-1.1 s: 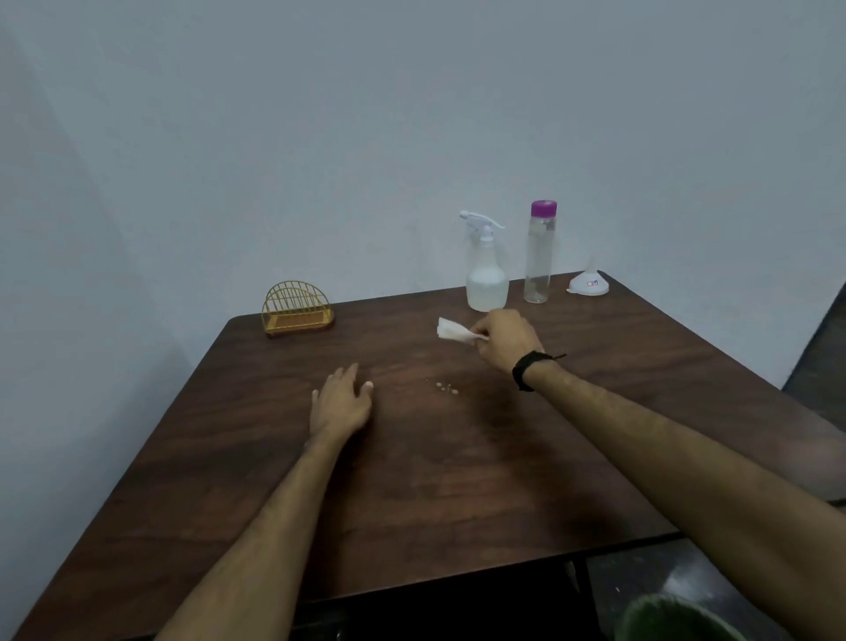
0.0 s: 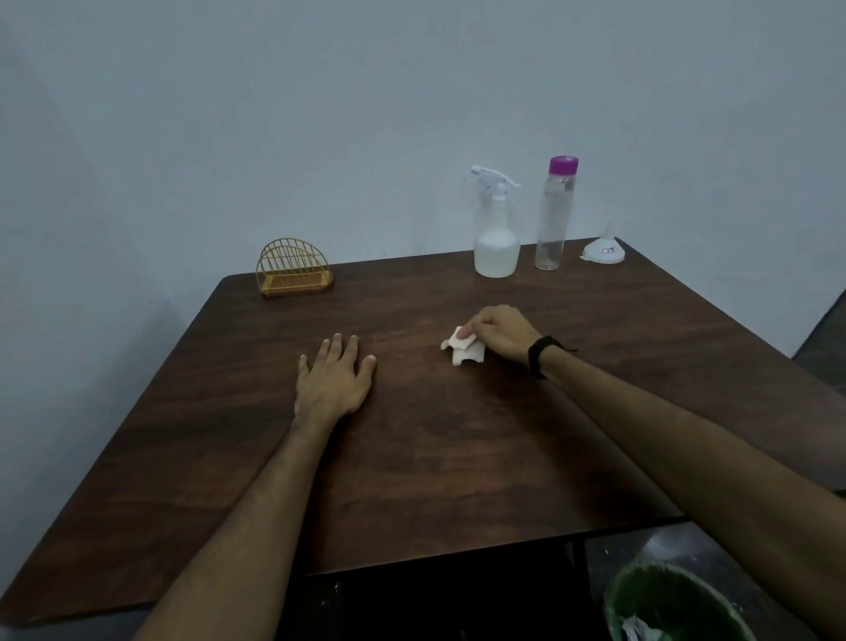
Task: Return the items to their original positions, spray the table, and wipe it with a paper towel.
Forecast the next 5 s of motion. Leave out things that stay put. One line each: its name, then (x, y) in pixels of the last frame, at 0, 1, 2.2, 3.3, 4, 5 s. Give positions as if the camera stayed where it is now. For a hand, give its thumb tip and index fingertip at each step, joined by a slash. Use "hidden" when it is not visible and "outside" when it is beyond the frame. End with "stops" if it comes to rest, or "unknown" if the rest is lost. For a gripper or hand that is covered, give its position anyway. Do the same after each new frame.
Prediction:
white paper towel: (464, 348) (451, 340) (387, 339) (437, 365) (418, 376) (492, 305)
right hand: (476, 325)/(462, 337) (459, 342)/(459, 346) (400, 339)/(383, 334) (442, 369)/(436, 365) (427, 378)/(418, 378) (492, 307)/(493, 311)

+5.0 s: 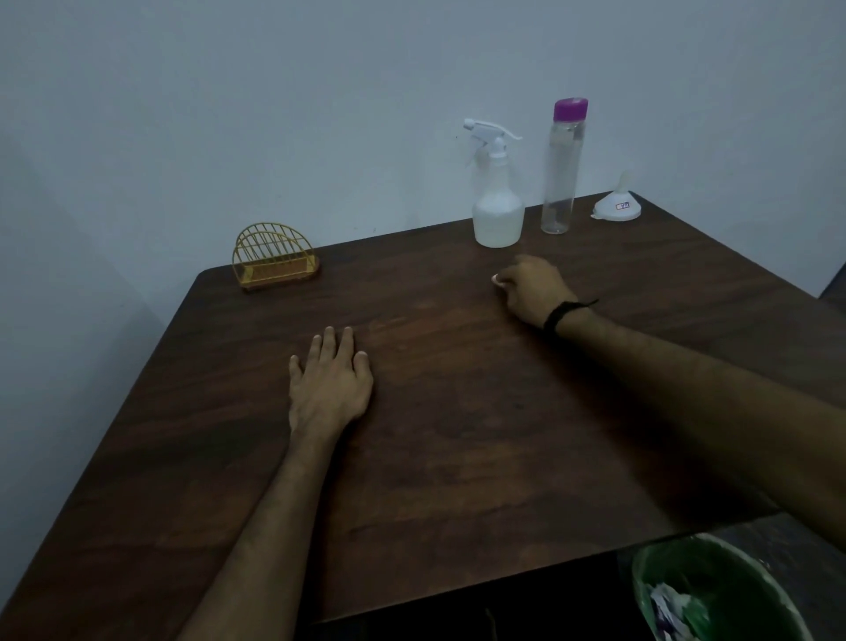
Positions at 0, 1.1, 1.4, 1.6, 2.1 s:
white paper towel: (498, 280) (502, 351) (678, 383) (831, 479) outside
left hand: (360, 349)/(344, 325) (415, 357)/(383, 331) (605, 397)/(554, 354) (799, 483)/(764, 436) outside/(789, 634)
right hand: (499, 282)/(500, 286) (511, 352)/(500, 348) (683, 383)/(665, 367) outside/(821, 454) outside/(838, 637)

